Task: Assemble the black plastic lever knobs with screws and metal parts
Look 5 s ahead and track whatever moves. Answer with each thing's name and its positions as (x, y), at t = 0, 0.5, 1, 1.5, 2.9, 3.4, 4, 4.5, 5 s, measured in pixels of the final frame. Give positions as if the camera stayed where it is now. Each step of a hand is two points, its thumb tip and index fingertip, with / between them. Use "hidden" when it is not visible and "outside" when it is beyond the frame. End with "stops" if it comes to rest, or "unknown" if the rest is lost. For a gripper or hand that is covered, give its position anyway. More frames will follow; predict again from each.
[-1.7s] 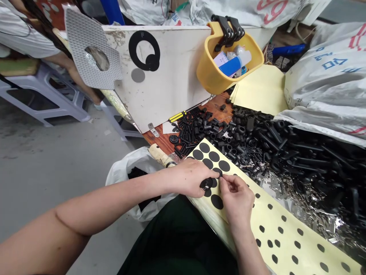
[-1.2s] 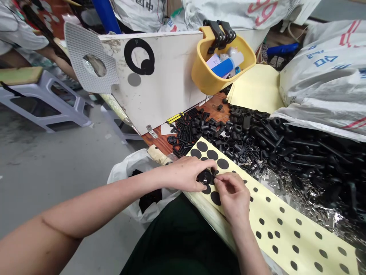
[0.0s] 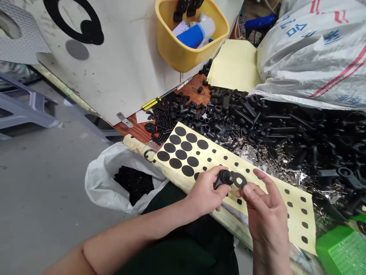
assembled black lever knob: (224, 179) (226, 180) (225, 180) (225, 180) (151, 205) hidden hidden hidden hidden
black ring sticker: (239, 180) (230, 179) (230, 179) (228, 179) (153, 207) hidden hidden hidden hidden
short black plastic sleeve: hidden hidden hidden hidden hidden hidden (251, 132) (249, 132) (214, 177)
left hand: (229, 188)/(229, 172) (230, 188)/(231, 173) (229, 189)/(232, 174) (228, 189)/(233, 176) (151, 207)/(164, 199) unknown
right hand: (244, 186)/(255, 171) (236, 184)/(246, 170) (235, 183)/(245, 170) (235, 181)/(245, 170) (206, 191)/(206, 200) (196, 195)/(196, 202) (250, 134)/(250, 133) (250, 137)/(246, 135) (241, 168)/(239, 166)

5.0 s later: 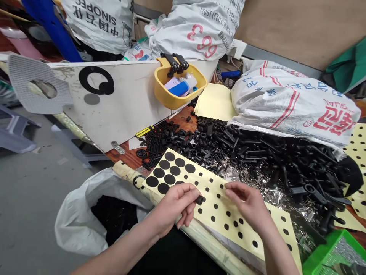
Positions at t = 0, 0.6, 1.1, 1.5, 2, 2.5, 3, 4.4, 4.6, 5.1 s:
short black plastic sleeve: (199, 200) (212, 191) (213, 189) (214, 197) (211, 199) (211, 197) (213, 196) (201, 192) (198, 192) (196, 193)
thin black plastic insert: hidden (226, 166) (232, 181) (218, 197) (216, 200) (216, 198) (217, 196) (206, 192) (203, 193) (203, 197)
left hand: (204, 191)/(200, 200) (212, 192)/(210, 190) (214, 188)/(214, 188) (217, 196)/(217, 194) (216, 201)/(216, 198) (214, 195)/(214, 194) (214, 193)/(214, 193) (201, 193)/(206, 194) (197, 193)/(203, 197) (194, 194)/(200, 193)
right hand: (224, 190)/(223, 189) (223, 170)/(226, 166) (234, 178)/(235, 175) (222, 200)/(219, 199) (219, 201)/(218, 205) (217, 202)/(214, 198) (218, 202)/(220, 191) (252, 190)/(252, 191) (241, 182)/(246, 190) (251, 184)/(252, 189)

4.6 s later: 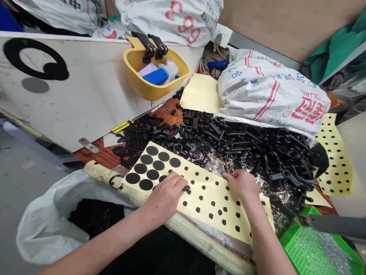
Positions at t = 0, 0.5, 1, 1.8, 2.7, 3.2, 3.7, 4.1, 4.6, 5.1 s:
silver metal screw: hidden (237, 175) (263, 189) (285, 224) (249, 217) (240, 217) (241, 217) (237, 218) (235, 216) (235, 216)
left hand: (181, 189)/(188, 192) (178, 191)/(185, 189) (187, 166)/(191, 164) (243, 160)/(248, 162) (238, 214)/(233, 203) (235, 211)/(234, 202) (236, 215)/(235, 207) (237, 216)/(236, 208) stops
right hand: (227, 174)/(232, 182) (236, 175)/(237, 180) (263, 193)/(263, 188) (291, 219)/(284, 214) (257, 211)/(254, 212) (248, 217)/(247, 210) (251, 218)/(254, 215) (240, 221)/(242, 216) (240, 222)/(239, 218) (238, 220)/(238, 218)

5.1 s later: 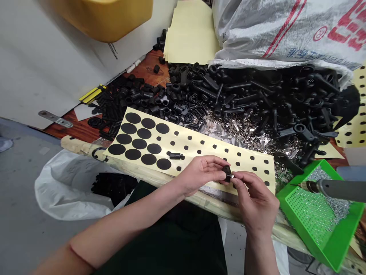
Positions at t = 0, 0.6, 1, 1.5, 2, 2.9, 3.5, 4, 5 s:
short black plastic sleeve: (175, 156) (175, 156) (175, 156) (175, 156) (175, 156) (175, 156) (183, 156) (217, 167) (215, 172)
thin black plastic insert: (182, 157) (182, 157) (182, 157) (182, 157) (182, 157) (182, 157) (189, 155) (223, 169) hidden
silver metal screw: (230, 176) (230, 173) (229, 174) (229, 175) hidden hidden (211, 170) (232, 171) hidden
black round plastic disc: (226, 173) (226, 171) (226, 172) (227, 173) (226, 172) (225, 172) (218, 170) (242, 172) (224, 171)
left hand: (231, 177)/(230, 167) (230, 175)/(229, 166) (229, 176)/(230, 166) (231, 180)/(230, 168) (229, 177)/(230, 167) (231, 182)/(227, 166) (181, 157)/(184, 155) (221, 174)/(221, 164) (216, 176)/(219, 171)
right hand: (234, 179)/(234, 177) (233, 180)/(233, 174) (232, 177)/(236, 172) (232, 180)/(234, 173) (232, 179)/(234, 173) (232, 175)/(232, 174) (225, 171)/(224, 170) (249, 176)/(248, 175) (226, 176)/(228, 174)

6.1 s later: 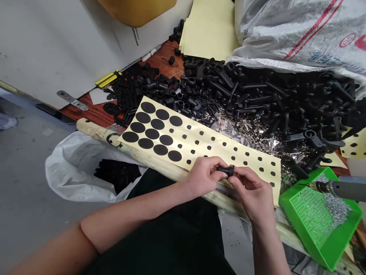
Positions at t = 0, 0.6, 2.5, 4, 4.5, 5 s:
short black plastic sleeve: (224, 170) (226, 175) (246, 150) (249, 153) (247, 156) (259, 144)
black round plastic disc: (231, 171) (233, 177) (249, 152) (249, 155) (249, 158) (264, 146)
left hand: (224, 174)/(230, 174) (228, 180)/(230, 177) (249, 140)/(241, 152) (251, 154)/(242, 153) (253, 157)/(243, 155) (222, 112)/(234, 115)
right hand: (228, 176)/(230, 171) (234, 175)/(232, 181) unknown

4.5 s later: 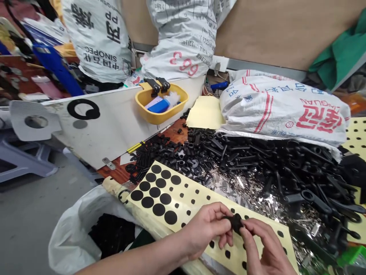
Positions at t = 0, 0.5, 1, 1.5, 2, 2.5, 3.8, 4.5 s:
short black plastic sleeve: (229, 221) (246, 207) (245, 205) (240, 222) (236, 220) (235, 218) hidden hidden
black round plastic disc: (236, 223) (255, 209) (253, 207) (248, 224) (242, 221) (240, 221) hidden (241, 257)
black plastic lever handle: hidden hidden (227, 156) (226, 232) (227, 236) (227, 234) (235, 248) (237, 242)
left hand: (236, 223)/(232, 220) (215, 171)/(226, 173) (227, 157)/(227, 160) (230, 207)/(236, 210) (238, 223)/(237, 206) (236, 222)/(238, 207) (244, 255)/(253, 231) (238, 250)/(246, 238)
right hand: (243, 230)/(243, 229) (259, 211)/(258, 209) (258, 209)/(258, 208) (255, 230)/(255, 227) (247, 228)/(245, 223) (244, 228)/(243, 223) (249, 245)/(241, 236) (245, 263)/(247, 244)

